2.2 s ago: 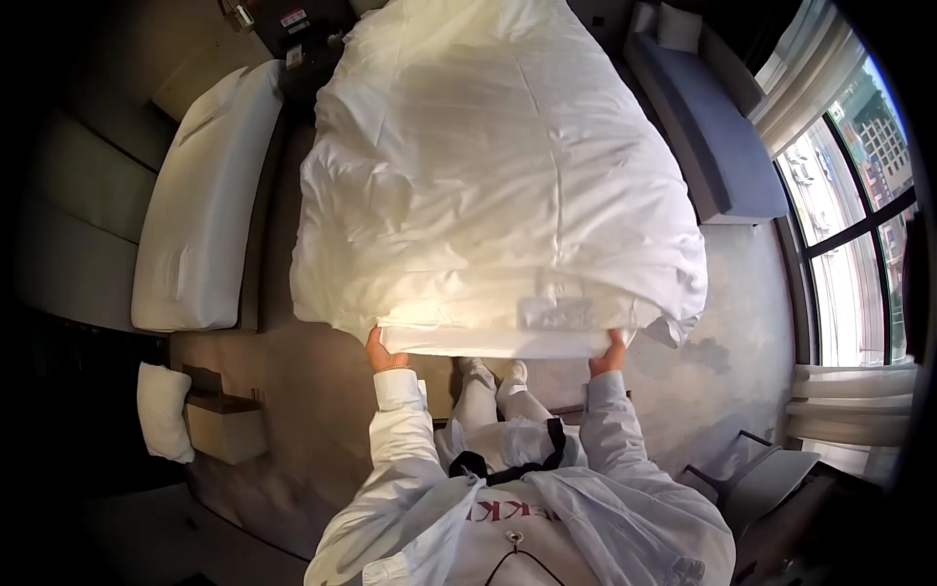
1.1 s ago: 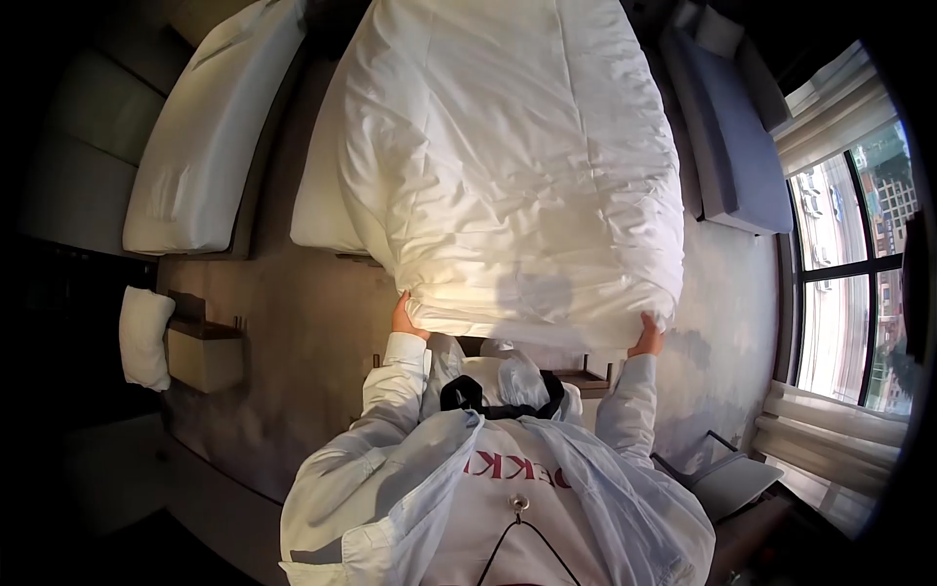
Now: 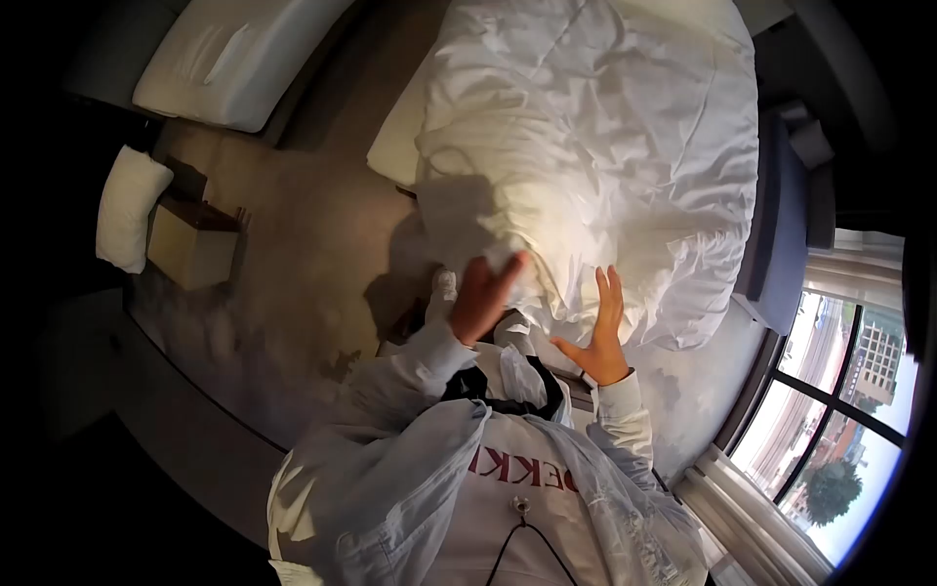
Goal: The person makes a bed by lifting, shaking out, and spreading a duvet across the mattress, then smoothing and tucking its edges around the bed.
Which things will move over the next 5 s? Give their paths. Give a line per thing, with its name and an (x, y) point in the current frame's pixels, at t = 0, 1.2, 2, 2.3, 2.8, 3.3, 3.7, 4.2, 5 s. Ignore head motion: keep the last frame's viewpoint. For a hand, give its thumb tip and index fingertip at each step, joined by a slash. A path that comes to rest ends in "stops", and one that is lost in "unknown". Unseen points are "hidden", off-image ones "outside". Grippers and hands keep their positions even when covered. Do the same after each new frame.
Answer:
white duvet: (593, 161) (402, 8) (484, 159) (478, 183) (570, 116) (584, 122) (606, 171) (574, 196) (528, 151)
left hand: (522, 257)/(513, 284) (232, 143)/(244, 137) (276, 171)/(284, 171) (292, 206)/(286, 194) (445, 237)/(458, 232) (384, 240)/(414, 242) (322, 237)/(339, 227) (327, 276)/(347, 274) (291, 265)/(315, 261)
right hand: (567, 331)/(601, 277) (379, 180)/(387, 175) (488, 283)/(479, 293) (489, 281)/(479, 277) (507, 301)/(504, 304) (539, 305)/(515, 285) (652, 388)/(643, 368) (636, 418)/(627, 401) (558, 288)/(535, 268)

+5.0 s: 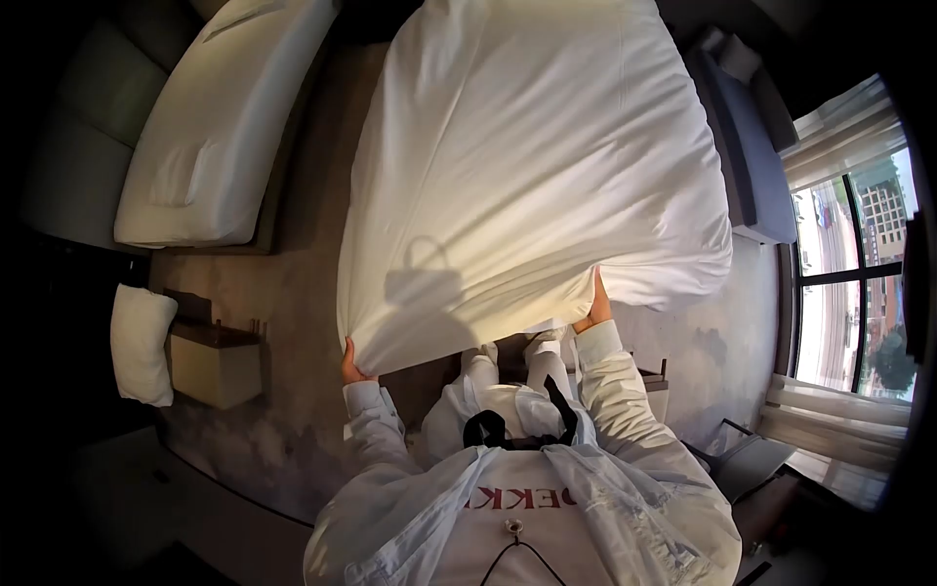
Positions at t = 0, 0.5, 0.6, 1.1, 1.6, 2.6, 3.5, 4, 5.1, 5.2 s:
white duvet: (527, 161) (576, 155) (584, 156) (653, 166) (704, 191) (732, 204) (684, 214) (727, 246) (725, 239) (710, 228)
left hand: (346, 338)/(366, 329) (433, 315)/(447, 319) (482, 314)/(492, 330) (564, 288)/(573, 290) (583, 313)/(581, 315) (721, 322)/(724, 319) (734, 330)/(731, 330) (715, 353)/(716, 355) (738, 330)/(740, 326) (735, 324)/(736, 321)
right hand: (595, 268)/(568, 261) (592, 335)/(574, 335) (570, 324)/(556, 328) (631, 300)/(621, 289) (759, 339)/(750, 326) (740, 345)/(734, 330) (693, 386)/(688, 379) (712, 376)/(702, 376) (758, 338)/(755, 346) (754, 339)/(751, 347)

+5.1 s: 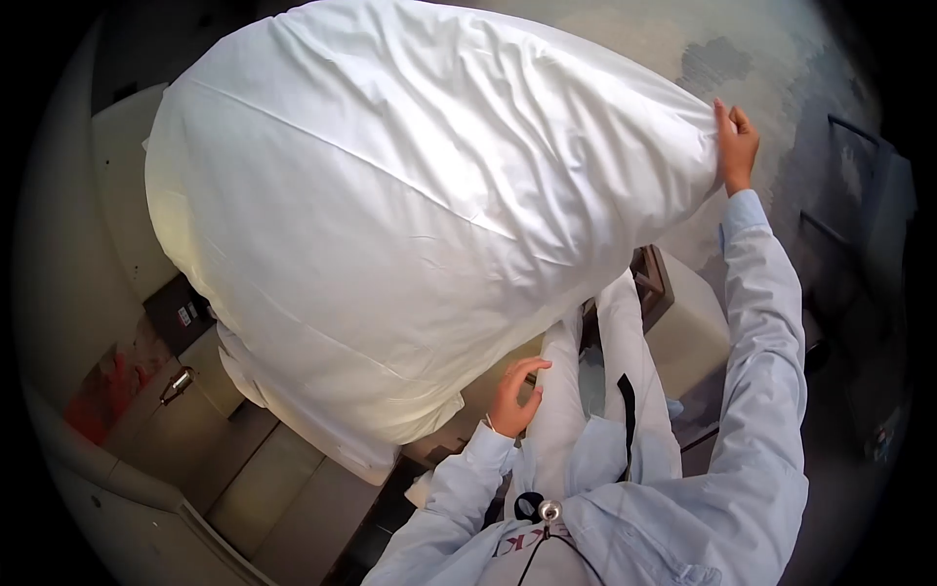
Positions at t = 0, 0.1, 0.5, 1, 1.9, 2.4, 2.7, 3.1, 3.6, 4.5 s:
white duvet: (403, 190) (390, 200) (305, 293) stops
left hand: (540, 388)/(547, 364) (524, 384)/(530, 365) (529, 408)/(531, 398) (428, 480)/(420, 477) (453, 517)/(450, 514) (413, 521)/(419, 525) (402, 508)/(408, 513) (362, 491)/(366, 495) (308, 462)/(312, 466) (218, 366)/(219, 369)
right hand: (720, 107)/(732, 134) (720, 102)/(731, 126) (617, 182)/(615, 186) (428, 446)/(427, 445) (389, 497)/(389, 499) (361, 501)/(362, 501) (365, 481)/(365, 482) (343, 478)/(343, 478) (292, 442)/(292, 444) (228, 355)/(227, 354)

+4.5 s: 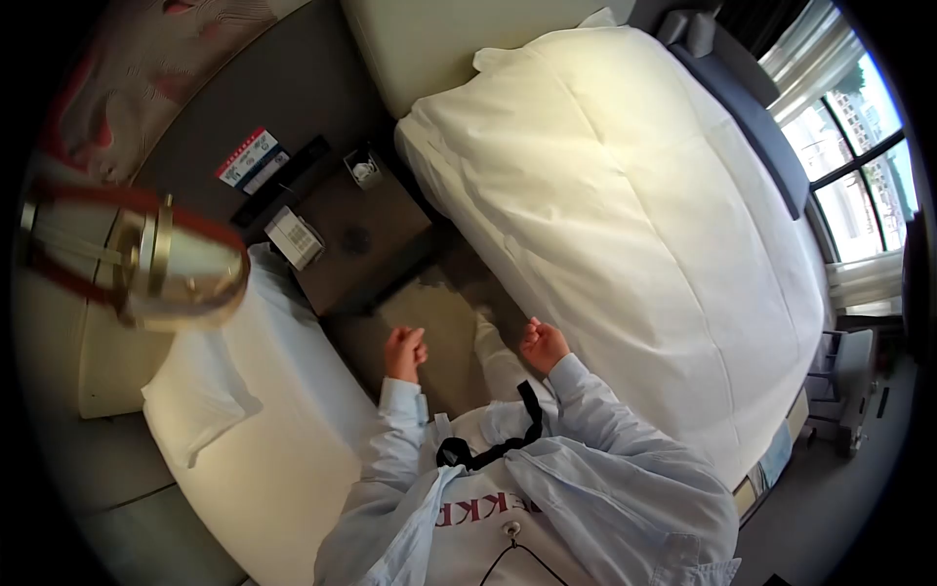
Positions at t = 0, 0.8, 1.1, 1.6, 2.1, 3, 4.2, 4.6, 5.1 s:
white duvet: (637, 234) (595, 232) (610, 222) (620, 167) (574, 185) (591, 243) (598, 211) (594, 210) (582, 224)
left hand: (419, 329)/(409, 337) (434, 108)/(440, 119) (442, 91)/(450, 101) outside/(414, 2) (295, 31)/(315, 33) (349, 104)/(360, 118) (460, 195)/(470, 207) (461, 197)/(467, 208) (470, 242)/(466, 273)
right hand: (535, 325)/(533, 318) (569, 295)/(562, 294) (584, 296)/(601, 306) (660, 352)/(658, 330) (619, 414)/(627, 388) (528, 366)/(522, 374) (477, 249)/(469, 251) (585, 316)/(571, 321) (499, 306)/(488, 310)

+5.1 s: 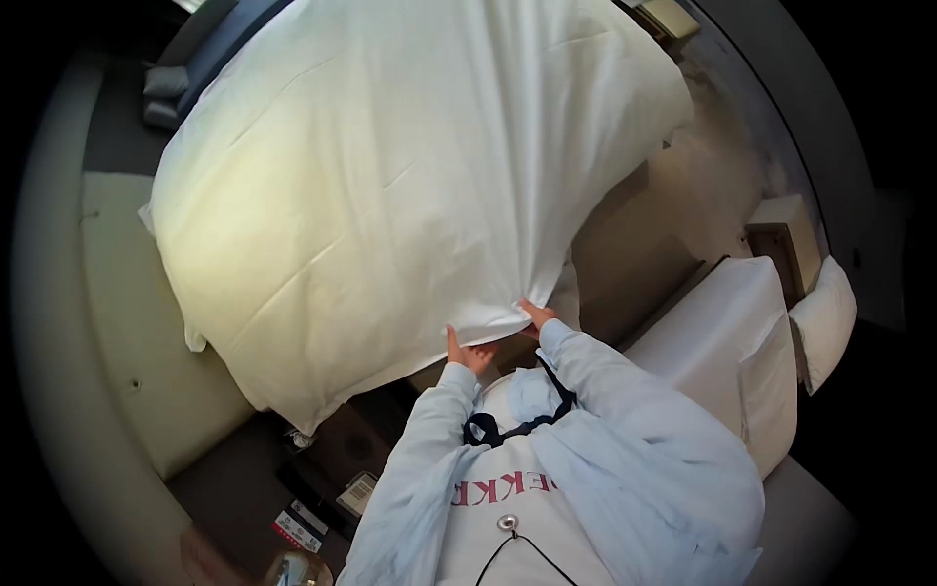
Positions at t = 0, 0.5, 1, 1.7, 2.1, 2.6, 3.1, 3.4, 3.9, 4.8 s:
white duvet: (410, 176) (426, 193) (448, 154) (479, 168) (507, 160) (493, 155) (411, 158) (411, 158) (411, 158) (241, 281)
left hand: (448, 327)/(478, 329) (446, 324)/(456, 313) (515, 312)/(512, 321) (611, 190)/(616, 186) (628, 152)/(624, 157) (645, 232)/(646, 239) (586, 241)/(586, 252) (495, 353)/(501, 368) (469, 444)/(479, 451) (290, 414)/(275, 419)
right hand: (522, 298)/(522, 307) (602, 198)/(582, 203) (663, 195)/(666, 204) (650, 157)/(636, 159) (713, 87)/(702, 91) (711, 155)/(718, 162) (605, 162)/(606, 155) (506, 206)/(513, 197) (409, 331)/(413, 319) (324, 349)/(328, 344)

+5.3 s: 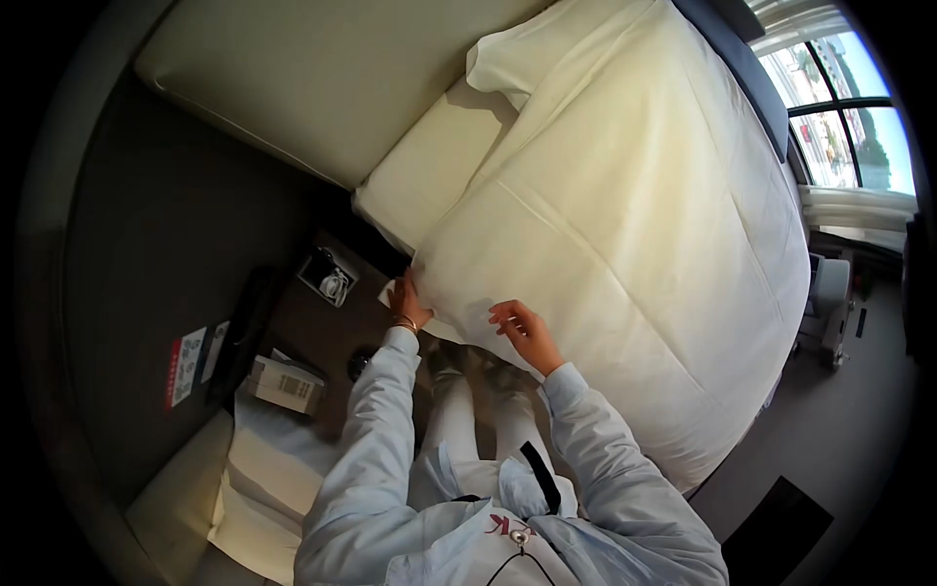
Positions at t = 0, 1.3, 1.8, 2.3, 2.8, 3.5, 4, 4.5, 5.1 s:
white duvet: (630, 234) (706, 286) (701, 337) (714, 329) (718, 336) (722, 336) (755, 344) (758, 363) (744, 349)
left hand: (431, 308)/(408, 270) (514, 463)/(505, 424) (502, 462)/(496, 422) (522, 476)/(520, 445) (495, 449)/(488, 435) (549, 451)/(545, 439) (638, 297)/(638, 299) (627, 286)/(623, 295) (642, 218)/(645, 229)
right hand: (506, 320)/(498, 312) (571, 266)/(572, 274) (633, 287)/(622, 304) (628, 235)/(605, 264) (645, 257)/(634, 278) (571, 368)/(566, 351) (639, 403)/(632, 375) (677, 400)/(657, 365) (656, 410)/(645, 369)

